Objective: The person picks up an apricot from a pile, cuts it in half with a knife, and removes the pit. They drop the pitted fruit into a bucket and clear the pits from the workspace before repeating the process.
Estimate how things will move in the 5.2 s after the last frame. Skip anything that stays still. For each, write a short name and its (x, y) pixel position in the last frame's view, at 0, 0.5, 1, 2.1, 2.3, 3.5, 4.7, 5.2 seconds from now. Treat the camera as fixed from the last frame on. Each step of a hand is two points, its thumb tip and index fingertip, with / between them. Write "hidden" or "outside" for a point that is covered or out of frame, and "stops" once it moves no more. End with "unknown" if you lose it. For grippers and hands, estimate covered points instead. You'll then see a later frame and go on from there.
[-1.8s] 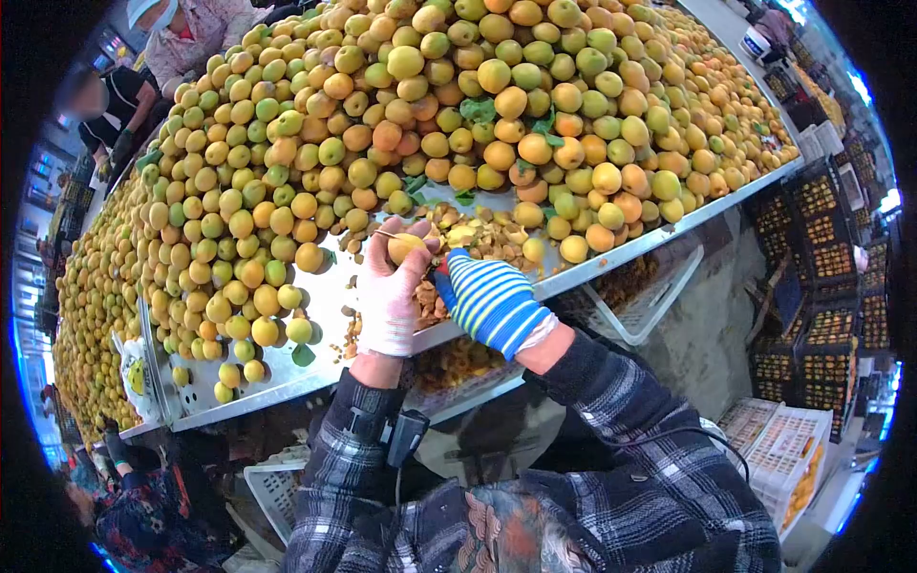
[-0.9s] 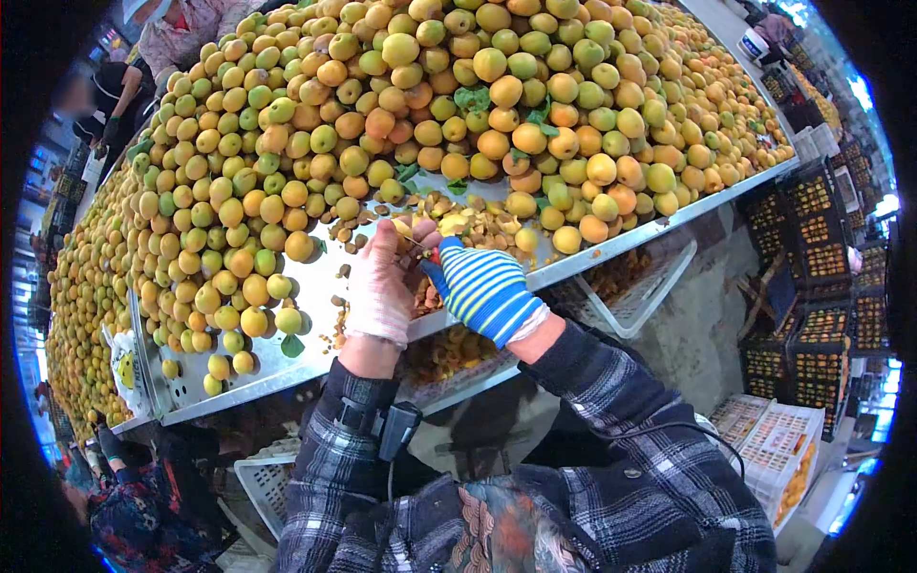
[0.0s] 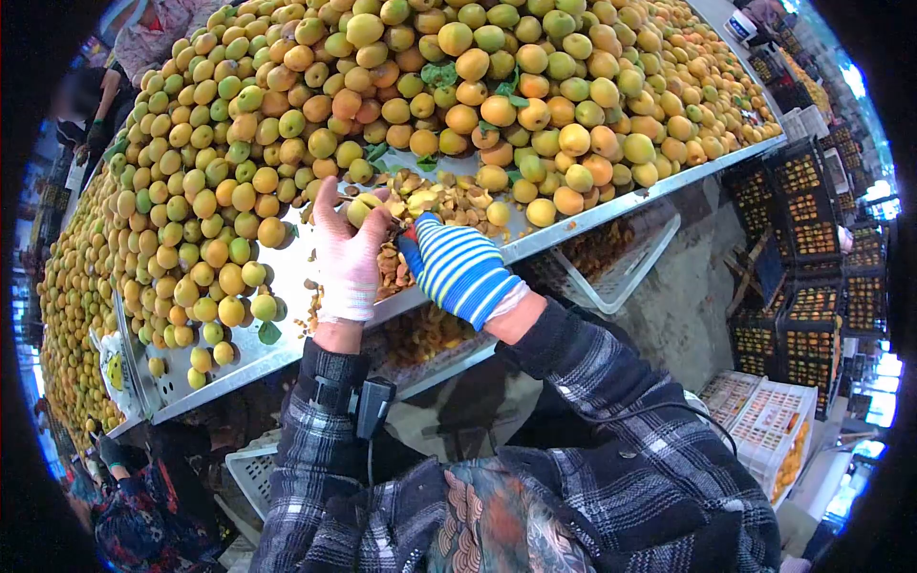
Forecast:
curved knife with red handle: (403, 229) (396, 227) (415, 184) (514, 127) (508, 133) (399, 208) (415, 123) (412, 171)
yellow-green apricot: (365, 211) (362, 211) (393, 202) (427, 246) (441, 248) (396, 235) hidden hidden
yellow apricot: (424, 143) (424, 143) (424, 143) (424, 143) (424, 143) (424, 143) (394, 157) (353, 215)
left hand: (381, 210)/(338, 180) (374, 214)/(350, 191) (409, 233)/(387, 186) (393, 212)/(435, 225) (410, 212)/(447, 228) (358, 197)/(402, 216) (395, 250)/(381, 219) (338, 216)/(348, 195)
right hand: (403, 244)/(427, 238) (380, 252)/(402, 261) (395, 212)/(409, 203) (472, 120)/(460, 158) (465, 128)/(459, 154) (389, 248)/(405, 221) (392, 139)/(409, 164) (408, 189)/(412, 209)

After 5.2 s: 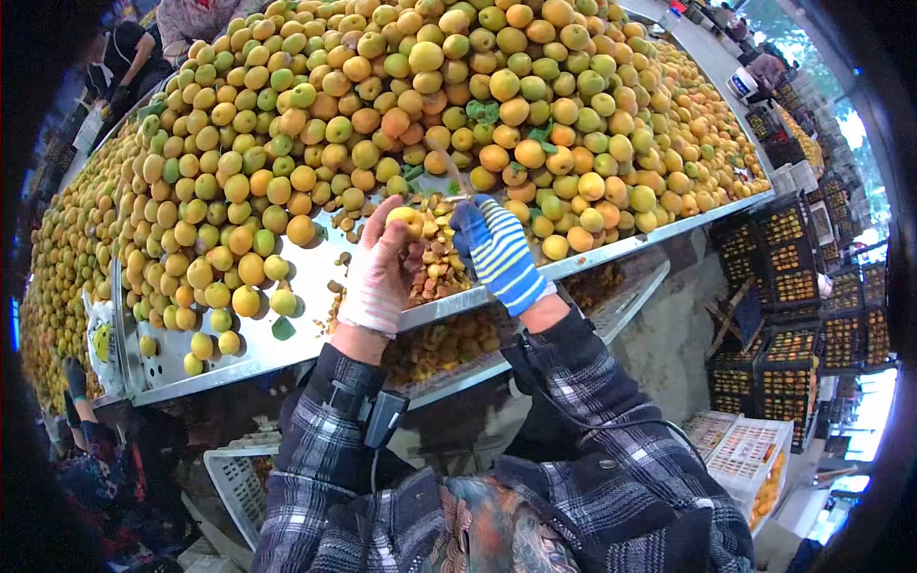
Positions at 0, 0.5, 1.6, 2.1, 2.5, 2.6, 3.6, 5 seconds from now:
curved knife with red handle: (461, 193) (443, 217) (433, 235) (437, 241) (437, 238) (438, 241) (440, 242) (455, 210)
yellow apricot: (404, 223) (418, 226) (408, 222) (416, 227) (419, 222) (417, 221) (418, 223) (426, 228)
left hand: (397, 220)/(403, 204) (418, 224)/(425, 216) (394, 212)/(408, 202) (419, 226)/(404, 198) (412, 216)/(433, 211) (424, 222)/(422, 204) (431, 221)/(405, 199) (405, 221)/(423, 206)
right hand: (457, 208)/(455, 228) (439, 230)/(455, 229) (432, 245)/(437, 255) (432, 253)/(449, 255) (435, 249)/(449, 244) (435, 252)/(452, 251) (435, 257)/(454, 256) (440, 229)/(458, 219)

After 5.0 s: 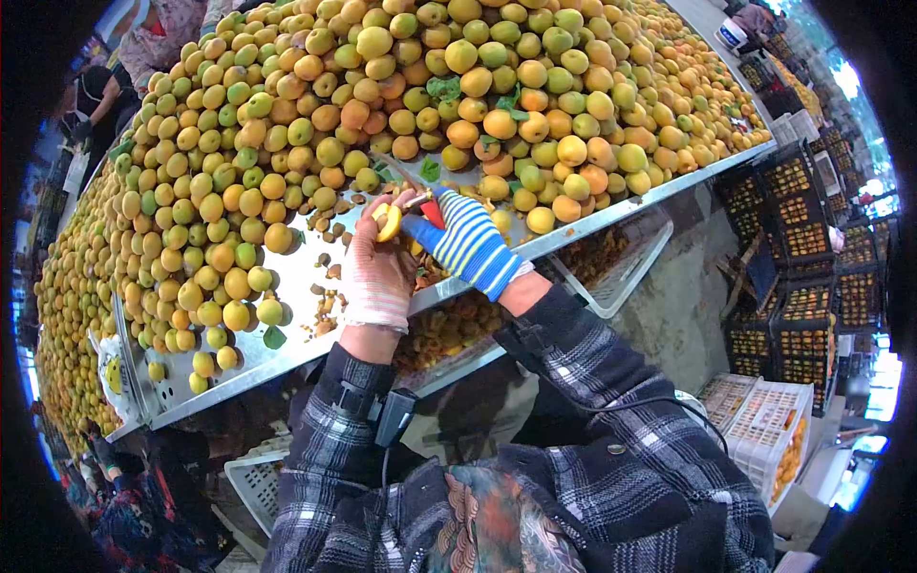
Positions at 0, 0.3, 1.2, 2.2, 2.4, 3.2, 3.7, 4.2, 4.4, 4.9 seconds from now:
curved knife with red handle: (418, 196) (487, 157) (507, 156) (412, 166) (391, 143) (401, 151) (404, 204) (402, 212) (409, 210) (404, 216)
yellow apricot: (387, 221) (408, 258) (430, 255) hidden hidden hidden hidden hidden hidden hidden
yellow-orange apricot: (456, 158) hidden hidden hidden hidden (394, 170) (372, 224) (388, 233) stops
left hand: (366, 217)/(384, 198) (363, 212)/(415, 231) (391, 218)/(433, 238) (474, 338)/(469, 322) (477, 354)/(458, 336) (353, 223)/(377, 220) (337, 223)/(361, 204) (359, 215)/(386, 220) (356, 215)/(385, 216) (364, 223)/(385, 222)
right hand: (403, 219)/(425, 205) (447, 156)/(446, 173) (482, 141)/(468, 184) (405, 186)/(420, 164) (395, 160)/(400, 139) (385, 195)/(396, 158) (395, 226)/(413, 227) (403, 223)/(412, 235) (402, 224)/(421, 226) (393, 227)/(418, 234)

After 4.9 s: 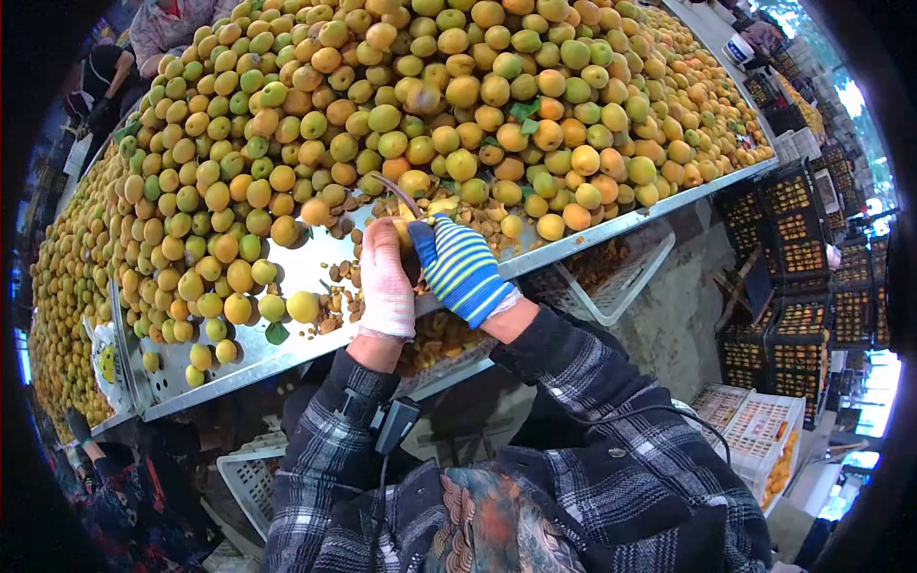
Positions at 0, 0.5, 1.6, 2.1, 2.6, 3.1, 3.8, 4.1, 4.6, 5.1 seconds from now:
curved knife with red handle: (420, 216) (430, 213) (431, 232) (431, 232) (423, 232) (455, 220) (472, 185) (438, 201) (532, 156) (539, 164)
yellow-orange apricot: (401, 236) (391, 217) (406, 216) (404, 217) (402, 219) (379, 222) (416, 212) (388, 213) (430, 242) (461, 265)
left hand: (381, 221)/(401, 221) (357, 202)/(395, 204) (396, 209)/(410, 200) (393, 206)/(412, 202) (414, 214)/(409, 202) (367, 214)/(379, 208) (403, 218)/(404, 200) (360, 213)/(378, 199) (419, 222)/(430, 210) (436, 226)/(466, 239)
right hand: (409, 226)/(433, 235) (427, 221)/(419, 237) (428, 247)/(443, 231) (425, 244)/(436, 225) (421, 251)/(428, 244) (436, 249)/(452, 229) (455, 194)/(446, 209) (418, 219)/(424, 226) (499, 148)/(497, 173) (505, 149)/(493, 170)

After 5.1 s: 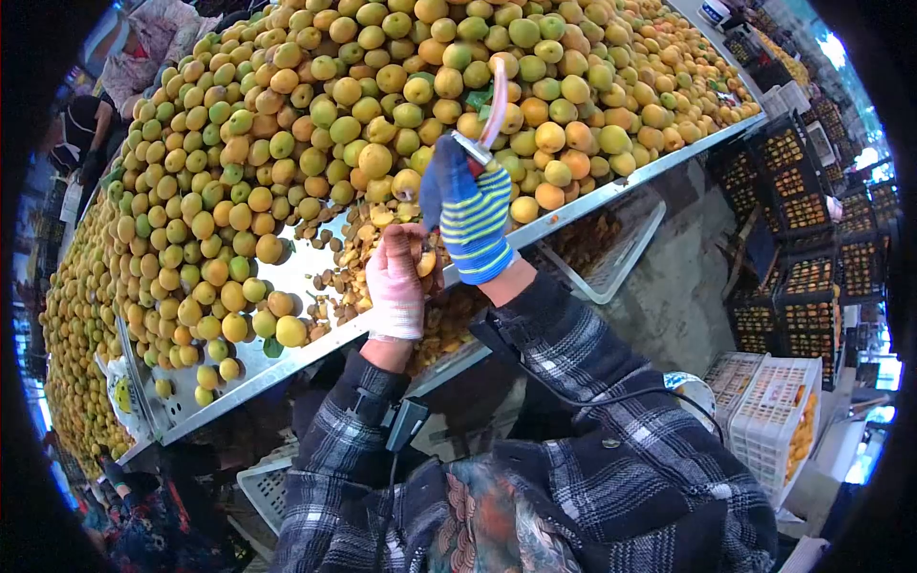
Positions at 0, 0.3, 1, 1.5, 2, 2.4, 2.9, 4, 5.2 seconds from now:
curved knife with red handle: (476, 149) (468, 150) (470, 159) (375, 221) (382, 234) (415, 178) (409, 168) (492, 288) (702, 452)
yellow-orange apricot: (423, 261) (426, 255) (404, 245) (380, 263) (385, 272) hidden hidden hidden hidden
blemished yellow apricot: (405, 183) (405, 183) (405, 183) (405, 183) (405, 183) (404, 185) (405, 182) (439, 252) (704, 435)
left hand: (390, 226)/(426, 235) (400, 220)/(424, 230) (355, 216)/(409, 225) (321, 216)/(389, 239) (340, 228)/(394, 251) (452, 357)/(437, 347) (438, 349)/(432, 332) (435, 278)/(441, 220) (714, 450)/(712, 434)
right hand: (437, 140)/(432, 164) (430, 145)/(425, 161) (453, 139)/(448, 183) (369, 261)/(367, 233) (370, 248)/(379, 233) (397, 199)/(417, 167) (394, 195)/(415, 177) (484, 309)/(506, 289) (697, 461)/(697, 461)

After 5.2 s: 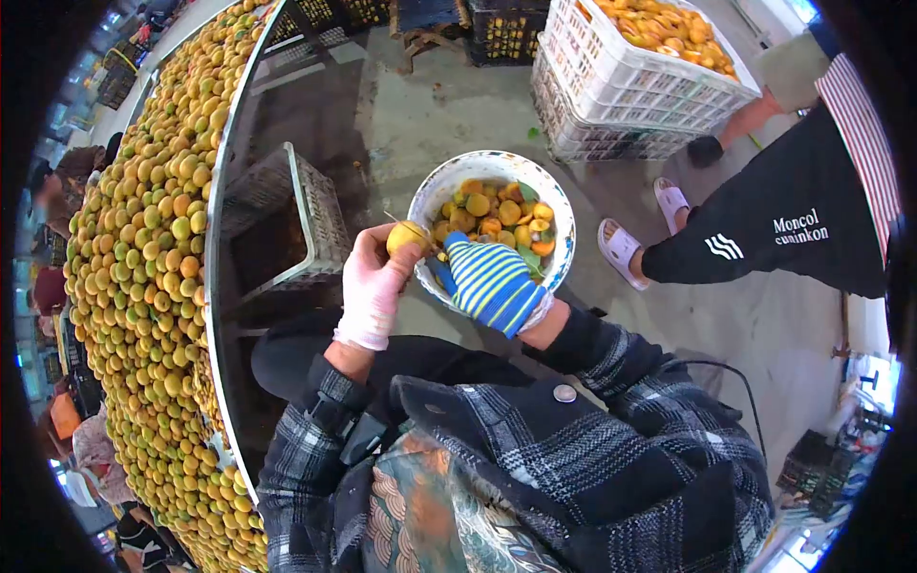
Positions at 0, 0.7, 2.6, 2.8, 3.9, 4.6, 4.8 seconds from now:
curved knife with red handle: (436, 249) (478, 260) hidden hidden (177, 421) (192, 405) (194, 403)
blemished yellow apricot: (407, 241) (457, 253) (444, 221) (300, 267) (158, 447) (176, 426) (178, 428)
left hand: (412, 245)/(403, 232) (432, 235)/(461, 251) (465, 236)/(429, 199) (329, 276)/(313, 243) (160, 454)/(157, 427) (172, 434)/(177, 408) (171, 434)/(178, 407)
right hand: (439, 265)/(458, 256) (481, 274)/(495, 262) (486, 220)/(485, 203) (495, 218)/(507, 211) (184, 428)/(173, 414) (193, 412)/(200, 406) (196, 411)/(205, 404)

